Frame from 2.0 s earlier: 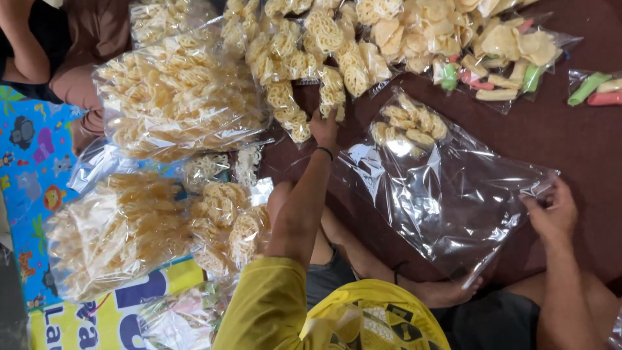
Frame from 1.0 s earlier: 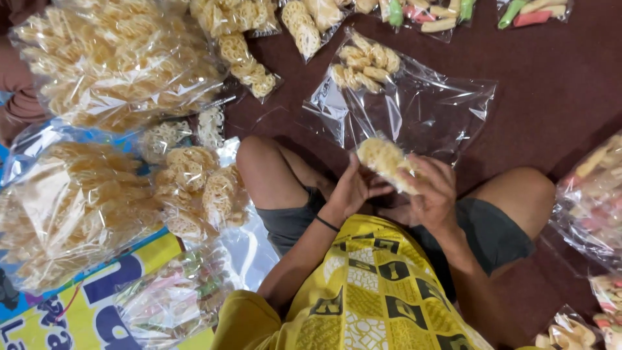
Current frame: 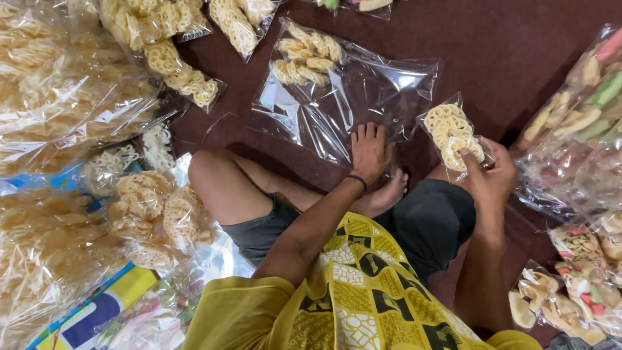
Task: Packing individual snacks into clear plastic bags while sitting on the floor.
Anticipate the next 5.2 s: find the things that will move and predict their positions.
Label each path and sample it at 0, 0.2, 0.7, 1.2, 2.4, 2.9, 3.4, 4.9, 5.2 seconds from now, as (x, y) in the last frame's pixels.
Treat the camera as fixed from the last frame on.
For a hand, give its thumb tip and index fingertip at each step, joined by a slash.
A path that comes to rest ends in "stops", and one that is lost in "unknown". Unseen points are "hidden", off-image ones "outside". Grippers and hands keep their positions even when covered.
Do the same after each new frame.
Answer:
large clear plastic bag: (345, 95) (349, 98) (337, 95) (313, 99) (320, 96) (319, 101) (320, 106) (335, 99) (334, 100)
small packet of lattice crackers: (453, 136) (453, 137) (408, 140) (324, 117) (273, 75) (265, 79) (275, 94) stops
left hand: (388, 144)/(382, 131) (387, 147)/(380, 143) (383, 137)/(371, 139) (377, 152)/(364, 153) (313, 147)/(318, 157) (323, 155)/(328, 161) (295, 91)/(266, 79) (305, 51)/(290, 27) (256, 119)/(227, 133)
right hand: (466, 154)/(481, 140) (465, 152)/(479, 140) (423, 150)/(436, 135) (350, 128)/(348, 106) (288, 97)/(289, 79) (274, 101)/(287, 103) (369, 125)/(372, 118) (399, 98)/(401, 108) (405, 92)/(407, 96)

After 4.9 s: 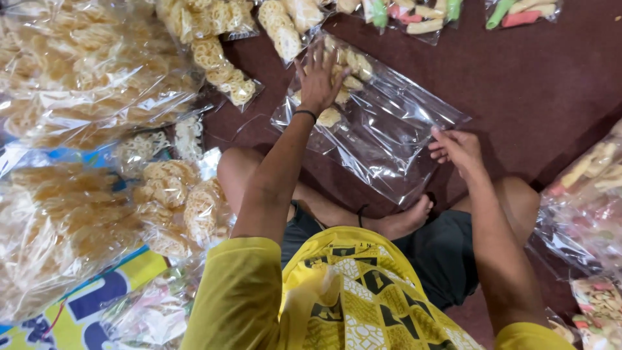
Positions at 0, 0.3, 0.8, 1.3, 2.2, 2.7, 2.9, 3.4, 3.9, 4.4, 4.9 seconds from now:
large clear plastic bag: (369, 122) (368, 121) (375, 114) (364, 118) (351, 107) (351, 107) (352, 108) (354, 107) (356, 112) (376, 107) (376, 107)
small packet of lattice crackers: (321, 110) (321, 110) (321, 110) (302, 110) (291, 98) (296, 102) (298, 99) (299, 98) (305, 98) (322, 96) (322, 96)
small packet of lattice crackers: (224, 72) (224, 72) (224, 72) (224, 72) (224, 72) (224, 72) (224, 72) (224, 72) (224, 72) (227, 65) (275, 108)
left hand: (349, 70)/(337, 45) (287, 128)/(256, 137) (303, 128)/(305, 131) (297, 132)/(295, 138) (295, 120)/(266, 133) (296, 117)/(297, 124) (296, 116)/(294, 123) (306, 123)/(302, 128) (287, 121)/(277, 128) (249, 81)/(228, 89) (287, 133)/(271, 119)
right hand: (434, 131)/(434, 140) (441, 125)/(443, 130) (415, 149)/(413, 140) (335, 129)/(329, 109) (333, 104)/(333, 82) (322, 86)/(327, 89) (322, 94)/(329, 84) (324, 122)/(318, 105) (334, 119)/(325, 96) (486, 143)/(484, 134) (407, 143)/(398, 136)

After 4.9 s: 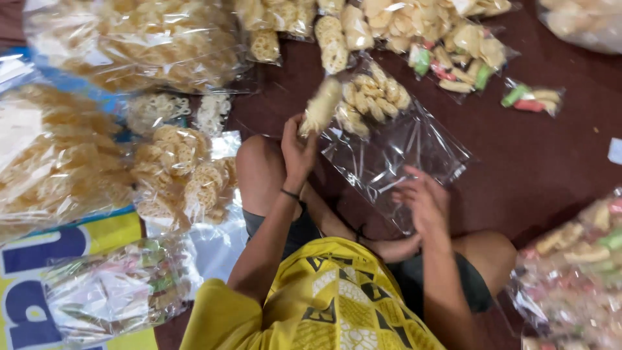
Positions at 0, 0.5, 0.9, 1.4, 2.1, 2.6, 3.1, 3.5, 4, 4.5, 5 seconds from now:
large clear plastic bag: (391, 141) (391, 141) (383, 141) (390, 138) (389, 131) (375, 136) (376, 132) (381, 127) (379, 134) (386, 134) (382, 123)
small packet of lattice crackers: (321, 107) (435, 185) (517, 221) (467, 194) (380, 158) (364, 157) (362, 144) (352, 124) (341, 125) (346, 120) (337, 102)
left hand: (316, 134)/(307, 116) (381, 190)/(370, 161) (433, 215)/(435, 185) (432, 191)/(431, 185) (423, 197)/(422, 189) (354, 164)/(344, 177) (359, 173)/(361, 181) (360, 173)/(357, 179) (367, 186)/(364, 190) (329, 111)/(308, 117) (338, 121)/(328, 124)
right hand: (421, 174)/(411, 167) (443, 205)/(446, 194) (523, 244)/(514, 244) (472, 213)/(502, 201) (398, 162)/(395, 158) (370, 176)/(379, 160) (365, 158)/(377, 150) (345, 131)/(362, 131) (342, 134)/(354, 126) (350, 141)/(357, 127) (341, 126)/(346, 113)

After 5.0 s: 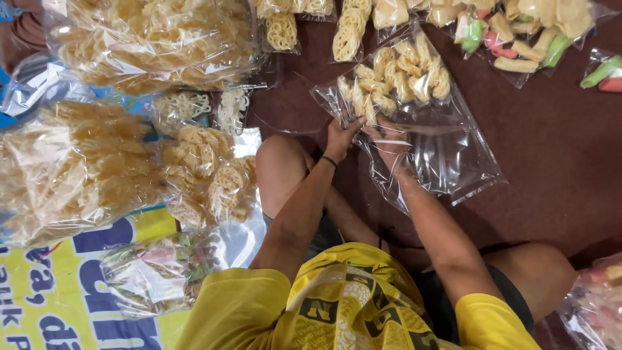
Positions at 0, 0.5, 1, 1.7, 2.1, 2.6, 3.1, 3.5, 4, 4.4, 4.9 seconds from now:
large clear plastic bag: (420, 117) (417, 120) (419, 124) (419, 124) (419, 124) (419, 124) (423, 130) (422, 128) (419, 128) (416, 132) (410, 130)
small packet of lattice crackers: (281, 25) (281, 25) (273, 22) (339, 91) (404, 219) (556, 262) (507, 249) (470, 216) (422, 171) (384, 145) (357, 140)
left hand: (365, 118)/(354, 119) (362, 122)/(350, 117) (298, 35)/(277, 50) (335, 127)/(331, 112) (373, 204)/(378, 191) (445, 231)/(444, 189) (427, 195)/(425, 191) (433, 203)/(434, 199) (432, 207)/(433, 202) (422, 208)/(422, 202) (405, 213)/(402, 205)
right hand: (366, 127)/(373, 111) (386, 143)/(392, 135) (509, 211)/(522, 200) (489, 181)/(490, 170) (438, 220)/(440, 198) (563, 278)/(577, 273) (519, 261)/(528, 250) (472, 227)/(483, 207) (428, 188)/(438, 162) (396, 162)/(403, 142) (368, 169)/(363, 144)

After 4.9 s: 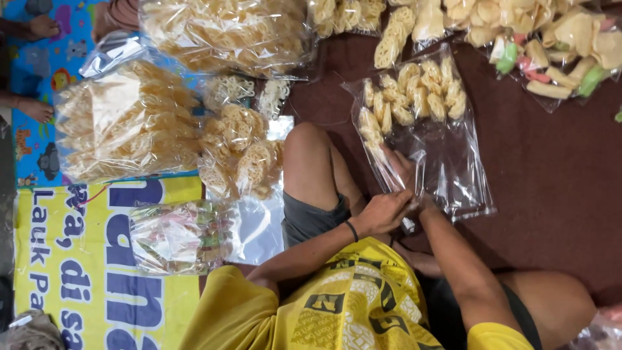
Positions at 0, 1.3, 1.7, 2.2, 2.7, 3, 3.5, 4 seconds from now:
large clear plastic bag: (423, 136) (434, 119) (442, 118) (462, 120) stops
small packet of lattice crackers: (373, 138) (373, 92) (376, 98) (391, 111) stops
small packet of lattice crackers: (394, 38) (394, 38) (394, 38) (399, 25) (401, 36) (438, 169) (427, 182) (460, 210)
left hand: (409, 210)/(408, 202) (388, 93)/(363, 93) (396, 100)/(370, 103) (403, 59)/(381, 26) (387, 65)/(390, 59) (395, 157)/(435, 150) (425, 178)/(423, 160) (452, 205)/(453, 179)
right hand: (380, 171)/(379, 145) (439, 102)/(456, 92) (459, 150)/(460, 136) (605, 219)/(616, 214) (603, 219)/(611, 214) (545, 196)/(499, 168) (444, 213)/(441, 201) (453, 231)/(490, 199)

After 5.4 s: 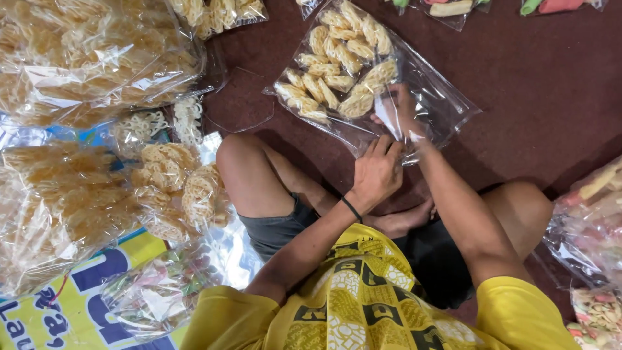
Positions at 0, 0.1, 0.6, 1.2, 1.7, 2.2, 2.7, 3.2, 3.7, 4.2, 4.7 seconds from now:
large clear plastic bag: (371, 83) (367, 79) (365, 80) (358, 84) (356, 98) (359, 96) (359, 98) (359, 101) (375, 104) stops
small packet of lattice crackers: (368, 88) (369, 82) (368, 89) (352, 86) (349, 101) (355, 98) (350, 106) (354, 106) (358, 103) stops
small packet of lattice crackers: hidden hidden hidden hidden hidden hidden hidden hidden outside outside (361, 171)
left hand: (398, 163)/(400, 152) (398, 159)/(397, 150) (417, 148)/(410, 140) (432, 146)/(440, 140) (337, 97)/(309, 69) (336, 93)/(318, 64) (361, 69)/(353, 35) (356, 59)/(358, 36) outside outside (317, 172)/(313, 148)
right hand: (383, 99)/(389, 86) (380, 83)/(394, 78) (365, 106)/(388, 80) (348, 94)/(371, 70) (352, 108)/(367, 83) (367, 99)/(369, 83) (363, 83)/(370, 65) (360, 74)/(364, 68) (429, 154)/(423, 140) (523, 204)/(526, 195) (388, 202)/(411, 142)

